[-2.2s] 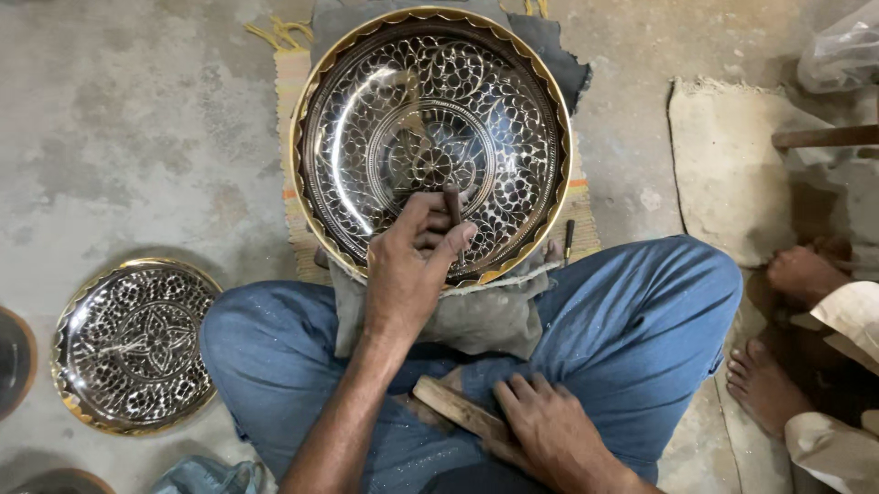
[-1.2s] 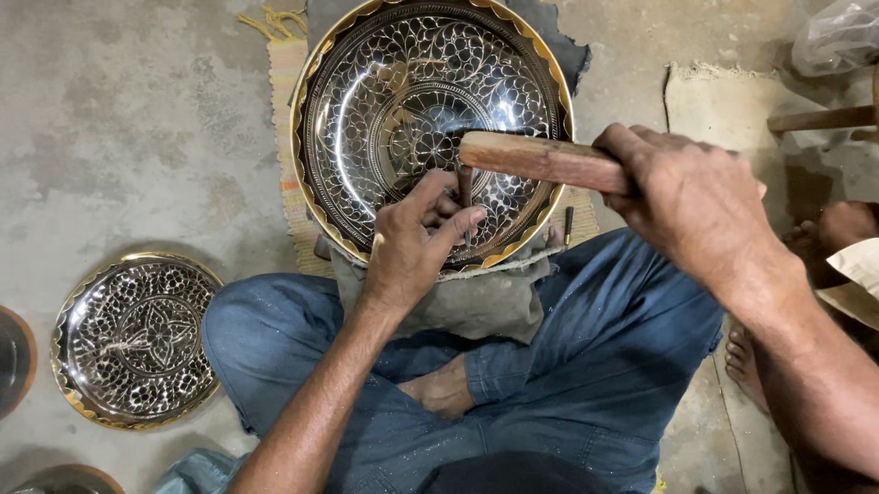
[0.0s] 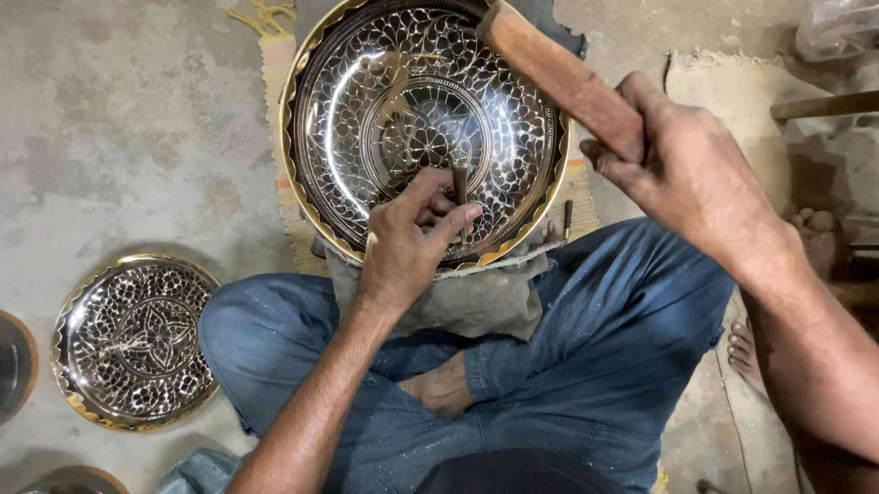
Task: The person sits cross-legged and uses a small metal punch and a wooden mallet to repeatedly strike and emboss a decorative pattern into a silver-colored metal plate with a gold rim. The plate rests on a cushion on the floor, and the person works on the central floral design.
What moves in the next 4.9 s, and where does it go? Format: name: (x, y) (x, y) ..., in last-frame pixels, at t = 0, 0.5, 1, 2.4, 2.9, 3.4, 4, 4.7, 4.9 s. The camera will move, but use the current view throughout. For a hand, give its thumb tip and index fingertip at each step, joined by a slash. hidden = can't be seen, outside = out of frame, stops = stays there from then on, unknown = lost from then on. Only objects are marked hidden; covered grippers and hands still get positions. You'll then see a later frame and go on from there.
wooden stick mallet: (584, 96) (564, 163) (572, 130) (562, 164) (555, 180) (568, 169) (562, 187) stops
right hand: (603, 169)/(617, 133) (612, 188)/(609, 151) (605, 163)/(617, 137) (600, 204)/(604, 179) (601, 201)/(606, 185) (601, 204)/(610, 177) (596, 216)/(602, 184) (603, 221)/(610, 175) (595, 216)/(600, 183)

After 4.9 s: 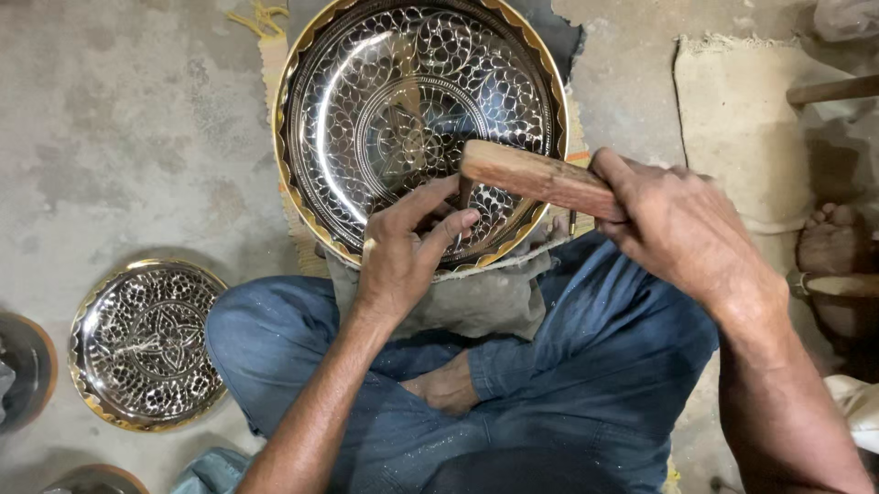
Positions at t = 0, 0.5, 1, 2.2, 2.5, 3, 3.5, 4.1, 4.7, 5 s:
wooden stick mallet: (563, 184) (559, 148) (563, 125) (588, 164) (601, 152) (600, 158) (592, 138) (779, 100) (761, 79) (600, 149)
small metal punch: (464, 196) (413, 207) (468, 179) (485, 183) stops
left hand: (473, 221)/(462, 182) (429, 229)/(414, 197) (482, 199)/(471, 174) (493, 203)/(488, 175) (494, 202)/(488, 173) (494, 206)/(488, 173) (495, 206)/(488, 169) (494, 208)/(489, 168) (494, 208)/(490, 173) (496, 212)/(492, 180)
right hand: (599, 212)/(604, 177) (543, 202)/(558, 163) (547, 180)/(570, 154) (622, 184)/(626, 158) (622, 181)/(631, 148) (616, 180)/(619, 129) (617, 178)/(627, 147) (724, 95)/(750, 88) (677, 89)/(698, 99) (624, 174)/(637, 149)

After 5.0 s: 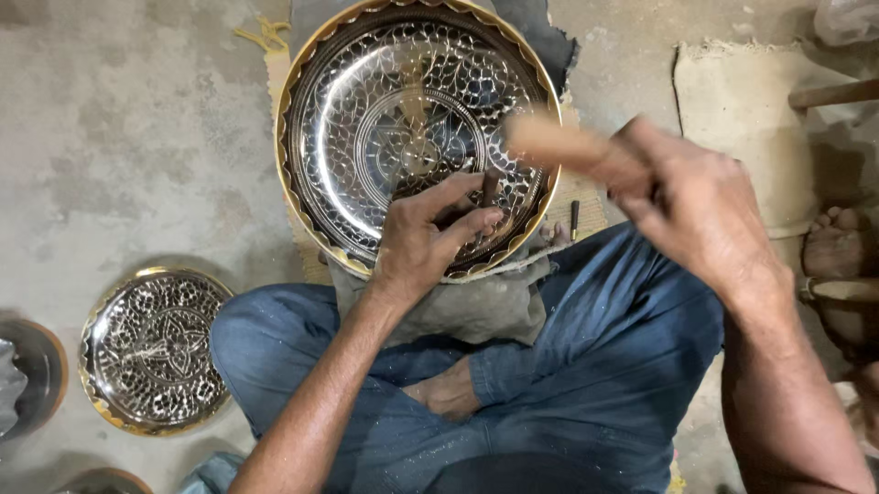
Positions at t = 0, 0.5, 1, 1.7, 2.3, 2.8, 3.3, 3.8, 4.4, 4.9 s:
wooden stick mallet: (597, 156) (635, 127) (613, 154) (583, 167) (648, 113) (585, 172) (589, 169) (568, 195) (569, 193) (590, 176)
right hand: (622, 181)/(633, 157) (629, 200)/(634, 166) (618, 196)/(624, 155) (603, 194)/(613, 157) (605, 170)/(627, 136) (601, 205)/(615, 171) (596, 221)/(604, 188) (597, 227)/(610, 191) (602, 224)/(614, 184) (598, 216)/(618, 185)

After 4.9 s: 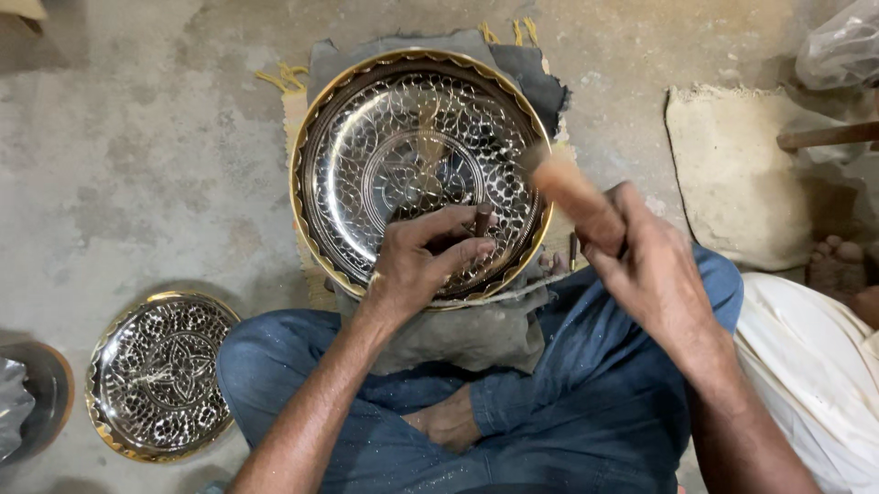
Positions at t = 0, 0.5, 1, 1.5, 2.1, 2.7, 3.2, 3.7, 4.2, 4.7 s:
wooden stick mallet: (586, 210) (568, 209) (569, 211) (595, 190) (687, 154) (618, 186) (612, 188) (594, 206) (562, 229) (697, 164)
right hand: (595, 248)/(613, 218) (588, 251)/(597, 209) (595, 238)/(605, 204) (585, 235)/(604, 202) (599, 202)/(618, 192) (593, 231)/(616, 186) (591, 251)/(600, 215) (594, 255)/(604, 220) (597, 258)/(610, 227) (612, 205)/(625, 191)

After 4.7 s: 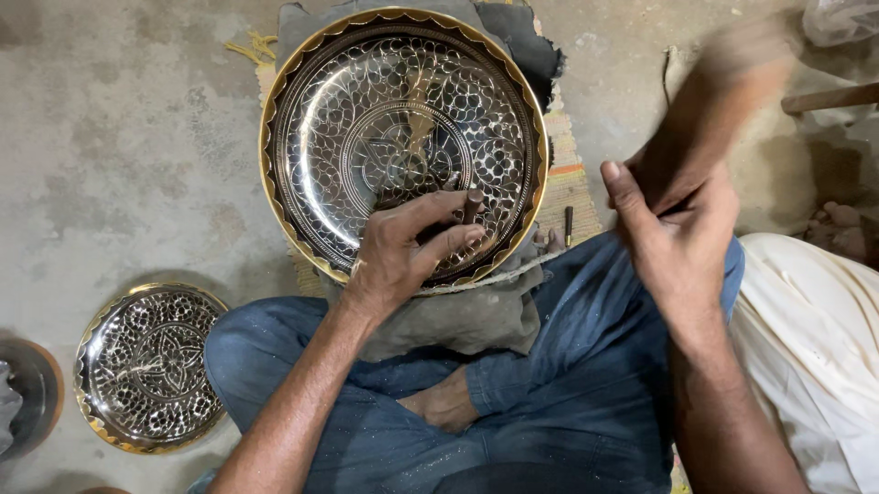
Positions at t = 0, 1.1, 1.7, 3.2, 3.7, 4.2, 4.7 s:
wooden stick mallet: (700, 130) (562, 198) (559, 209) (632, 167) (576, 191) (555, 209) (586, 215)
small metal punch: (470, 211) (475, 211) (473, 214) (476, 212) (476, 214) (473, 219) (484, 222)
right hand: (610, 178)/(624, 162) (591, 225)/(608, 192) (585, 237)/(592, 195) (578, 217)/(598, 197) (581, 231)/(598, 195) (582, 231)/(603, 204) (587, 256)/(598, 226)

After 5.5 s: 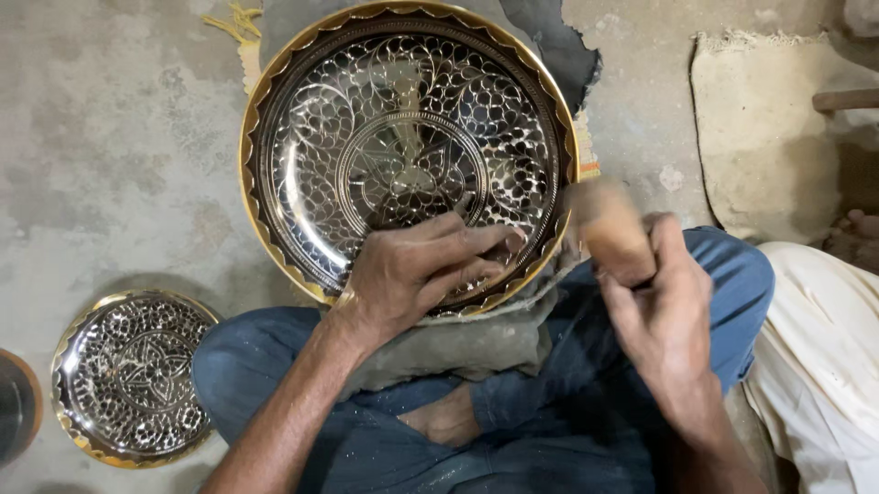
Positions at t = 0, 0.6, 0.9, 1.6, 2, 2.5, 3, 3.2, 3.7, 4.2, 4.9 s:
wooden stick mallet: (614, 240) (560, 233) (557, 207) (594, 173) (584, 187) (601, 171) (607, 161) (578, 190) (608, 161) (560, 197) (559, 204)
small metal punch: (504, 248) (468, 216) (469, 211) (473, 210) (473, 210) (476, 211) (475, 211) (474, 209) (472, 209) (472, 219) (469, 221)
left hand: (491, 275)/(504, 229) (472, 237)/(467, 197) (476, 241)/(470, 202) (475, 241)/(467, 202) (475, 242)/(473, 206) (477, 243)/(474, 207) (476, 243)/(477, 210) (475, 241)/(471, 208) (470, 242)/(467, 209) (476, 246)/(477, 209) (476, 245)/(476, 209)
right hand: (602, 268)/(623, 246) (586, 272)/(592, 217) (596, 248)/(605, 204) (608, 235)/(623, 201) (603, 223)/(624, 190) (594, 219)/(625, 188) (600, 229)/(610, 201) stops

